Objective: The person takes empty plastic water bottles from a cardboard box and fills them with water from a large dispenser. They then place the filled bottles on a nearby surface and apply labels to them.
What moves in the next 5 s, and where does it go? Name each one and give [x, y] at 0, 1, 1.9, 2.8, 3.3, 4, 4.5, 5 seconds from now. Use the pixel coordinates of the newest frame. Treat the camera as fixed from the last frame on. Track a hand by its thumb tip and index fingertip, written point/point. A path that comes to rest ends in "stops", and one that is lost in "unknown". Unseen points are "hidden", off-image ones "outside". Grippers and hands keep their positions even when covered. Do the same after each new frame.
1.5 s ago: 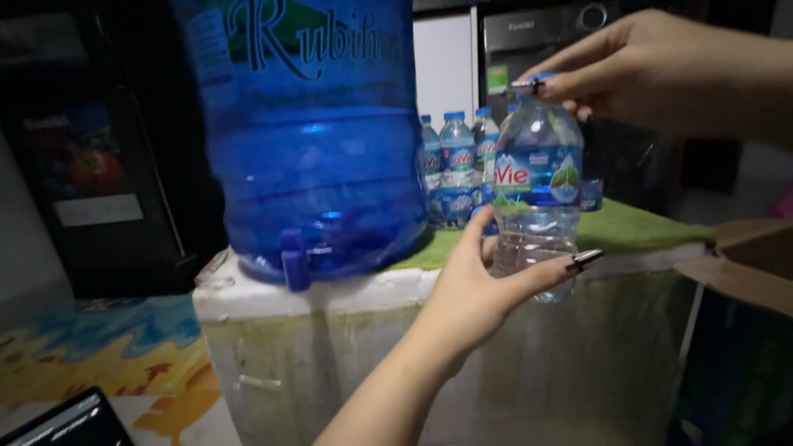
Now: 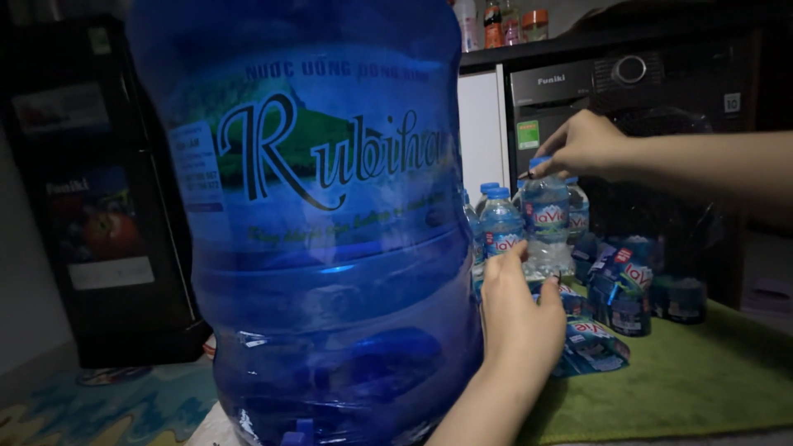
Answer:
La Vie labelled water bottle: [546, 221] [582, 257] stops
blue bottle cap: hidden hidden hidden hidden hidden outside outside [587, 382]
left hand: [549, 275]/[522, 242] [527, 287]/[520, 248] outside unknown
right hand: [532, 176]/[536, 162] [584, 180]/[582, 164] outside unknown

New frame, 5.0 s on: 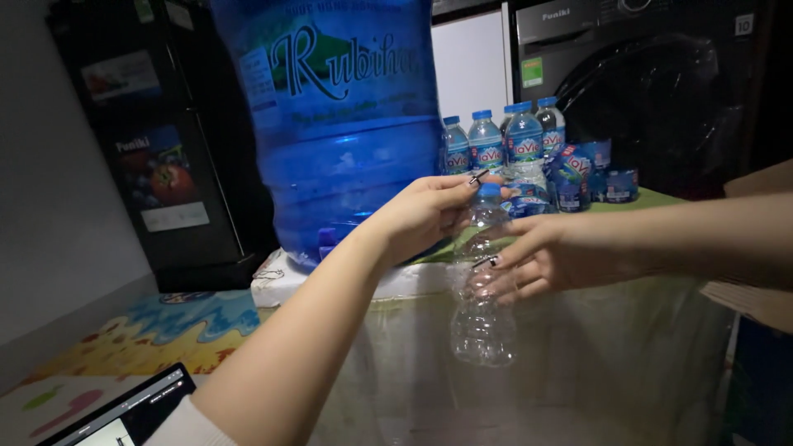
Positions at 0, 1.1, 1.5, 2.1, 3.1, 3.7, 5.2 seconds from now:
clear unlabelled plastic bottle: [484, 279] [511, 278] [514, 280] [523, 286] [560, 240] [484, 301] [340, 347]
blue bottle cap: [489, 191] [500, 191] [505, 196] [518, 201] [504, 230] hidden [474, 248]
left hand: [484, 182]/[495, 180] [509, 192]/[503, 182] [498, 151]/[518, 180] [534, 200]/[529, 191] [508, 236]/[508, 224] [422, 268]/[435, 258] [340, 221]/[347, 223]
right hand: [490, 265]/[469, 247] [501, 255]/[492, 244] [512, 252]/[502, 244] [512, 273]/[501, 251] [543, 204]/[533, 213] [469, 272]/[441, 240] [314, 332]/[325, 311]

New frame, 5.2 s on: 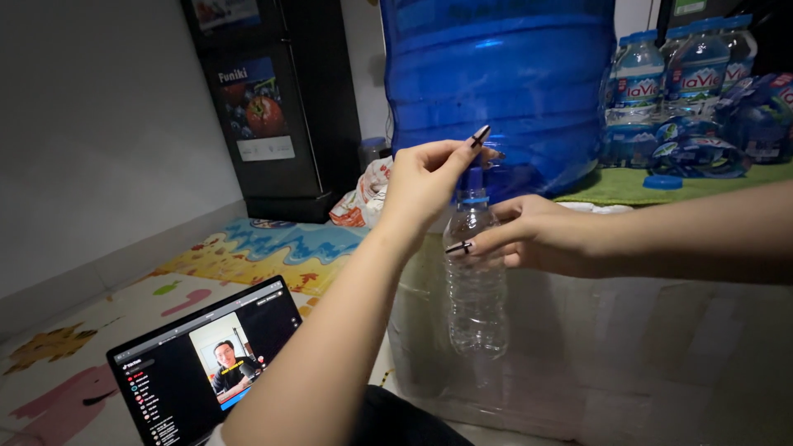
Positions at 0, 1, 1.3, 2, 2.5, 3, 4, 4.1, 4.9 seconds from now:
left hand: [486, 139]/[490, 143] [487, 139]/[473, 148] [486, 137]/[472, 148] [493, 137]/[477, 150] [493, 134]/[478, 151] [491, 136]/[475, 157] [487, 139]/[476, 134] [481, 140]/[471, 136] [485, 140]/[481, 141]

